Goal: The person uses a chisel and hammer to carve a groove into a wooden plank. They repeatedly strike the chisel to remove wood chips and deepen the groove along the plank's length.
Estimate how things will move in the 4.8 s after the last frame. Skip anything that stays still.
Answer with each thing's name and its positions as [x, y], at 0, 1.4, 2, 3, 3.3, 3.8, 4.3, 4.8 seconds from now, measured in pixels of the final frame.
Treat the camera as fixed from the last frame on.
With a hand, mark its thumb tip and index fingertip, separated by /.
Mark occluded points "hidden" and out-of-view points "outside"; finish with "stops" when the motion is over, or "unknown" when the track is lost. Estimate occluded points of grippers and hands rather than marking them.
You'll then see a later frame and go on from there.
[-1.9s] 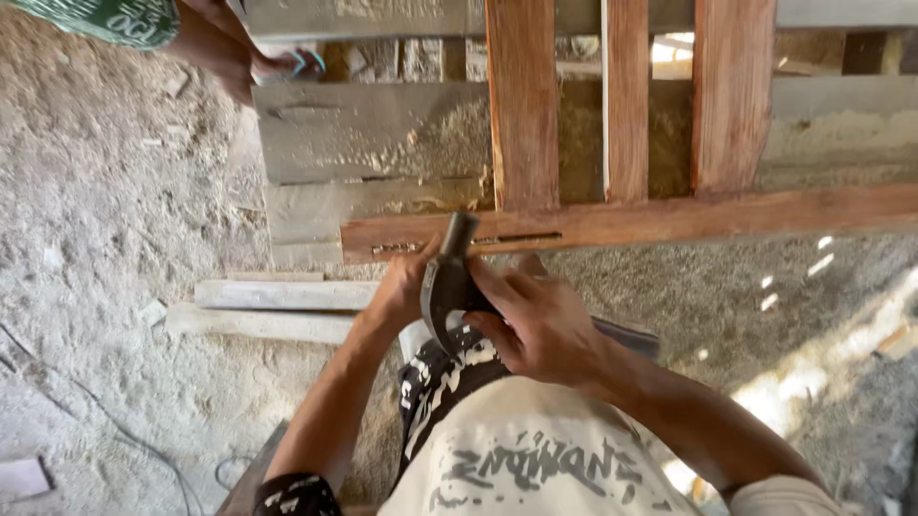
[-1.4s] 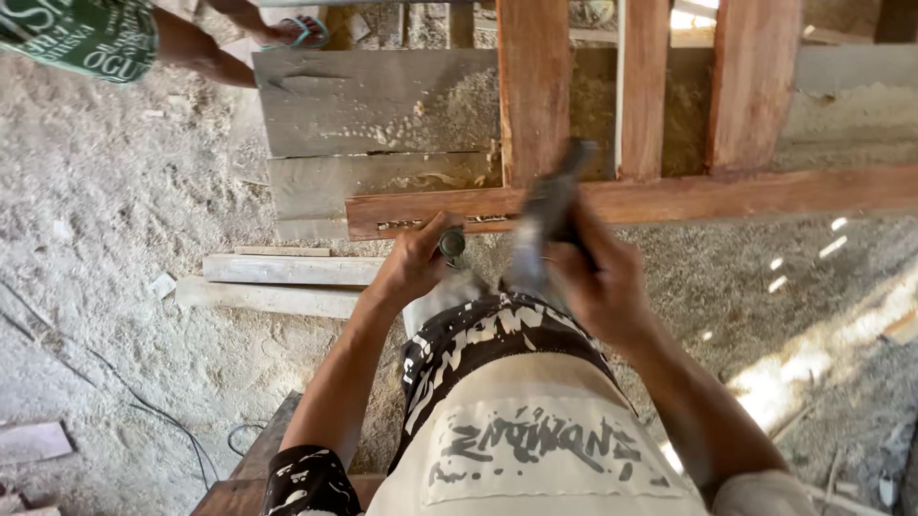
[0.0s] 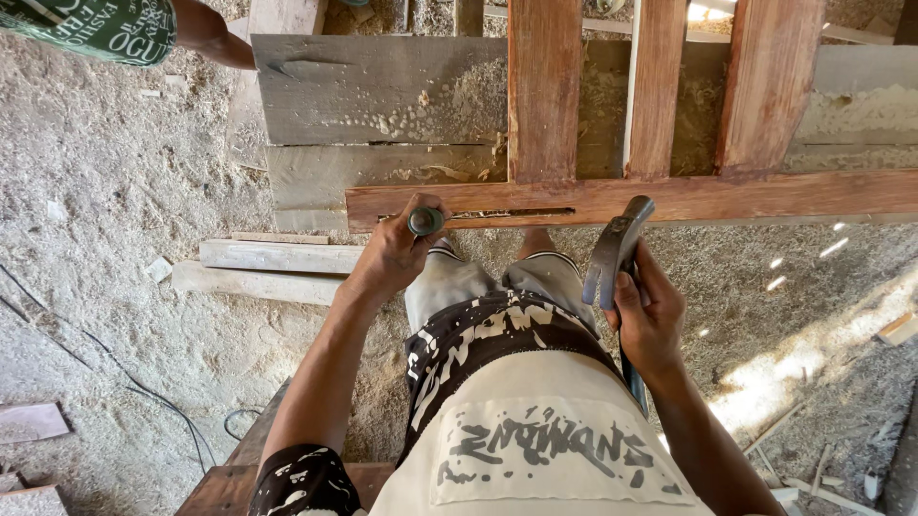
green-handled chisel: [426, 221] [443, 226] [407, 208] [422, 227] [421, 228] [428, 239] [436, 227] [406, 229]
claw hammer: [618, 262] [461, 253] [654, 268] [621, 265] [618, 262] [580, 247] [466, 310] [617, 227]
left hand: [441, 229]/[440, 212] [450, 241]/[450, 218] [426, 216]/[430, 216] [430, 228]/[437, 215] stops
right hand: [622, 275]/[623, 229] [465, 290]/[465, 217] [659, 267]/[655, 240] [626, 273]/[629, 233] [620, 273]/[626, 233] [586, 279]/[572, 248] [462, 346]/[466, 272] [615, 238]/[609, 196]

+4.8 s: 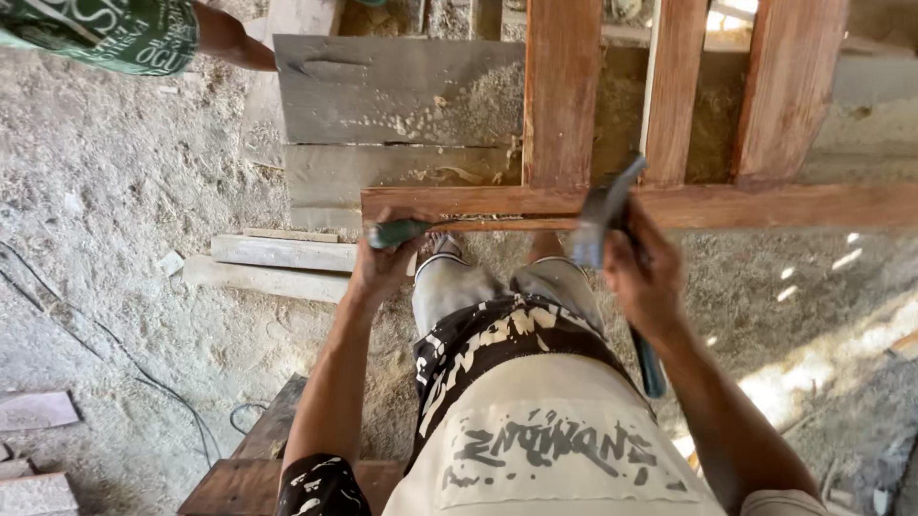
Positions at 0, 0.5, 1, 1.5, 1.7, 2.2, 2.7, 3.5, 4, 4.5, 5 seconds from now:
green-handled chisel: [403, 231] [456, 188] [431, 229] [435, 228] [440, 229] [448, 234] [455, 239] [487, 211] [356, 247] [367, 243] [356, 235]
claw hammer: [614, 226] [611, 241] [613, 242] [612, 245] [604, 238] [458, 278] [589, 223] [564, 173] [532, 153] [524, 158] [552, 146]
left hand: [425, 232]/[424, 215] [458, 204]/[463, 180] [440, 227]/[444, 213] [442, 228]/[448, 213] [445, 234]/[450, 219] [455, 248]/[452, 204] [441, 255]/[452, 215] [460, 209]/[452, 201] [378, 228]/[368, 221] [384, 229]/[374, 222] [381, 226]/[378, 218]
right hand: [612, 237]/[606, 195] [613, 246]/[614, 211] [615, 254]/[618, 216] [613, 261]/[614, 222] [606, 256]/[599, 220] [463, 295]/[459, 231] [592, 244]/[584, 216] [573, 180]/[562, 166] [541, 163]/[524, 148] [529, 168]/[519, 147] [558, 162]/[550, 123]

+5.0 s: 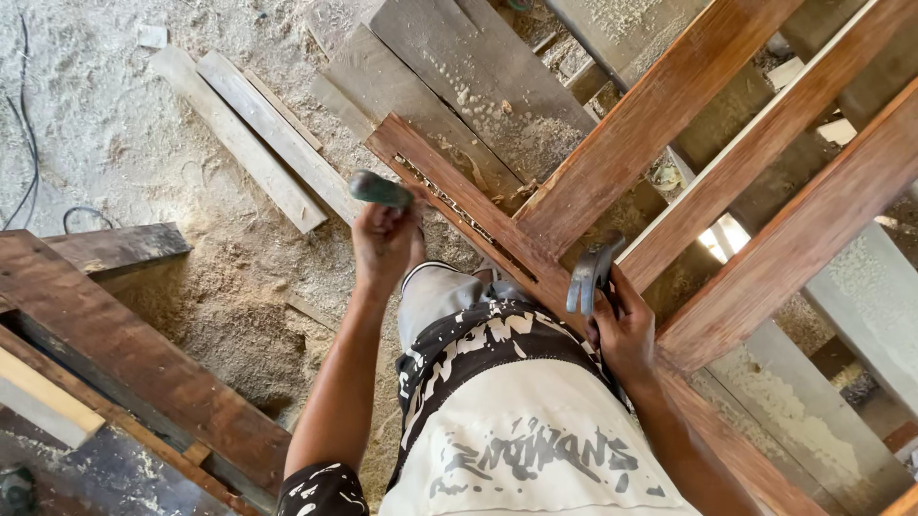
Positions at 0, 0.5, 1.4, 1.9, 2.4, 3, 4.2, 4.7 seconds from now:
green-handled chisel: [386, 192] [385, 197] [397, 205] [417, 187] [424, 196] hidden [386, 172] [335, 224]
claw hammer: [597, 280] [588, 282] [585, 281] [556, 254] [505, 202] [433, 190] [535, 201] [527, 218]
left hand: [414, 206]/[419, 198] [409, 201]/[412, 186] [418, 204]/[420, 192] [421, 196]/[425, 195] [422, 203]/[428, 193] [426, 215]/[429, 199] [408, 186]/[403, 178] [366, 222]/[359, 213]
right hand: [594, 297]/[607, 262] [586, 300]/[597, 261] [585, 296]/[591, 261] [558, 273]/[551, 239] [501, 219]/[496, 198] [450, 219]/[446, 162] [533, 221]/[534, 199] [525, 233]/[541, 219]

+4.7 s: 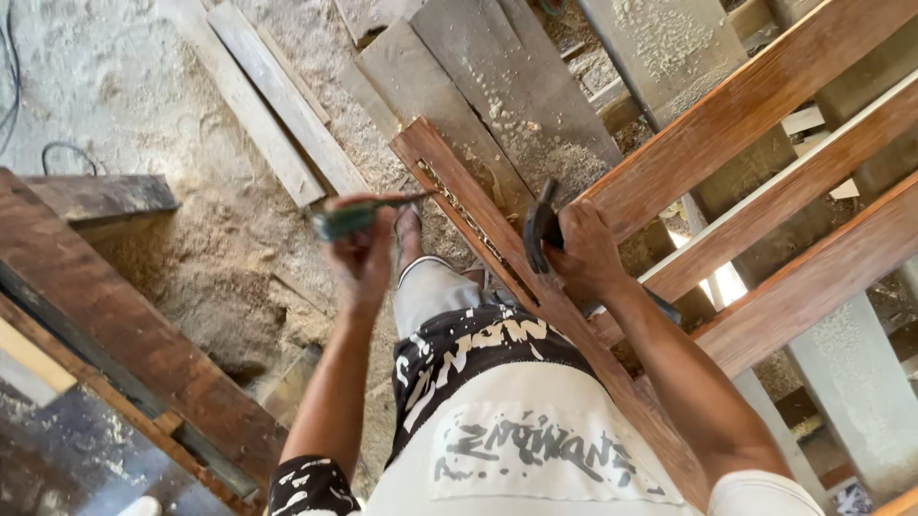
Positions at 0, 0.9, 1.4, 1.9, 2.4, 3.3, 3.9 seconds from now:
green-handled chisel: [361, 214] [401, 212] [422, 196] [430, 199] [436, 206] [449, 200] [434, 194]
claw hammer: [546, 231] [586, 230] [621, 288] [605, 295] [541, 259] [480, 245] [570, 256]
left hand: [392, 216]/[387, 206] [429, 217]/[419, 204] [443, 212]/[430, 201] [451, 218]/[435, 210] [446, 222]/[438, 209] [445, 228]/[447, 184] [439, 204]/[437, 200]
right hand: [542, 245]/[560, 234] [577, 244]/[581, 236] [597, 287]/[611, 288] [583, 302]/[599, 299] [563, 305]/[564, 247] [511, 289]/[515, 220] [577, 272]/[570, 233]

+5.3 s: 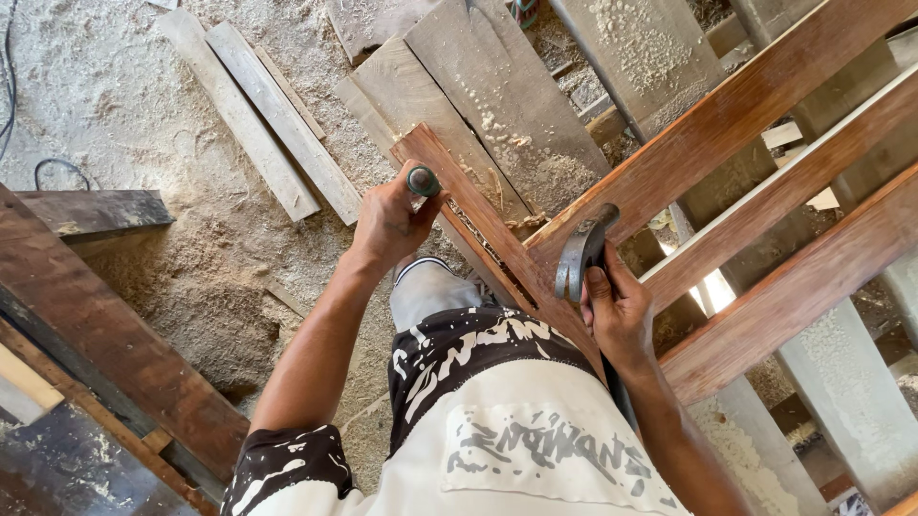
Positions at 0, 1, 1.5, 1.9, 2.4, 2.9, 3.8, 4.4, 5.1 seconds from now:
green-handled chisel: [423, 182] [440, 181] [433, 185] [436, 185] [435, 184] [434, 196] [450, 178] [432, 169] [446, 175]
claw hammer: [588, 261] [579, 258] [581, 259] [576, 258] [572, 256] [517, 230] [540, 175] [578, 227] [582, 235]
left hand: [444, 194]/[427, 190] [461, 195]/[451, 191] [452, 199]/[436, 191] [454, 199]/[440, 192] [455, 199]/[440, 194] [445, 205]/[437, 188] [455, 193]/[449, 179] [459, 184]/[448, 179] [462, 190]/[448, 184]
right hand: [593, 273]/[590, 239] [583, 273]/[581, 239] [584, 274]/[584, 239] [581, 276]/[582, 240] [578, 275]/[576, 239] [535, 275]/[549, 199] [552, 199]/[534, 158] [588, 235]/[586, 195] [591, 247]/[586, 213]

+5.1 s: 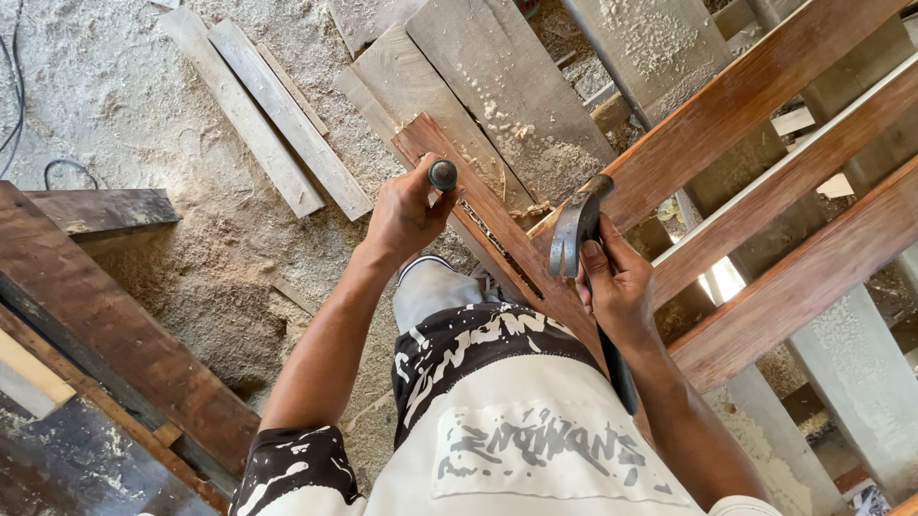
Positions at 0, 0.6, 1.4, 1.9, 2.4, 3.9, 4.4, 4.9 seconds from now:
green-handled chisel: [442, 175] [439, 176] [437, 175] [440, 180] hidden [417, 177] [433, 171] [434, 173]
claw hammer: [581, 234] [574, 234] [567, 237] [512, 201] [461, 194] [599, 256] stops
right hand: [589, 247]/[585, 211] [582, 247]/[580, 209] [575, 251]/[568, 217] [520, 240]/[541, 148] [469, 224]/[475, 170] [608, 264]/[608, 227] [604, 267]/[599, 231] [599, 264]/[592, 229]

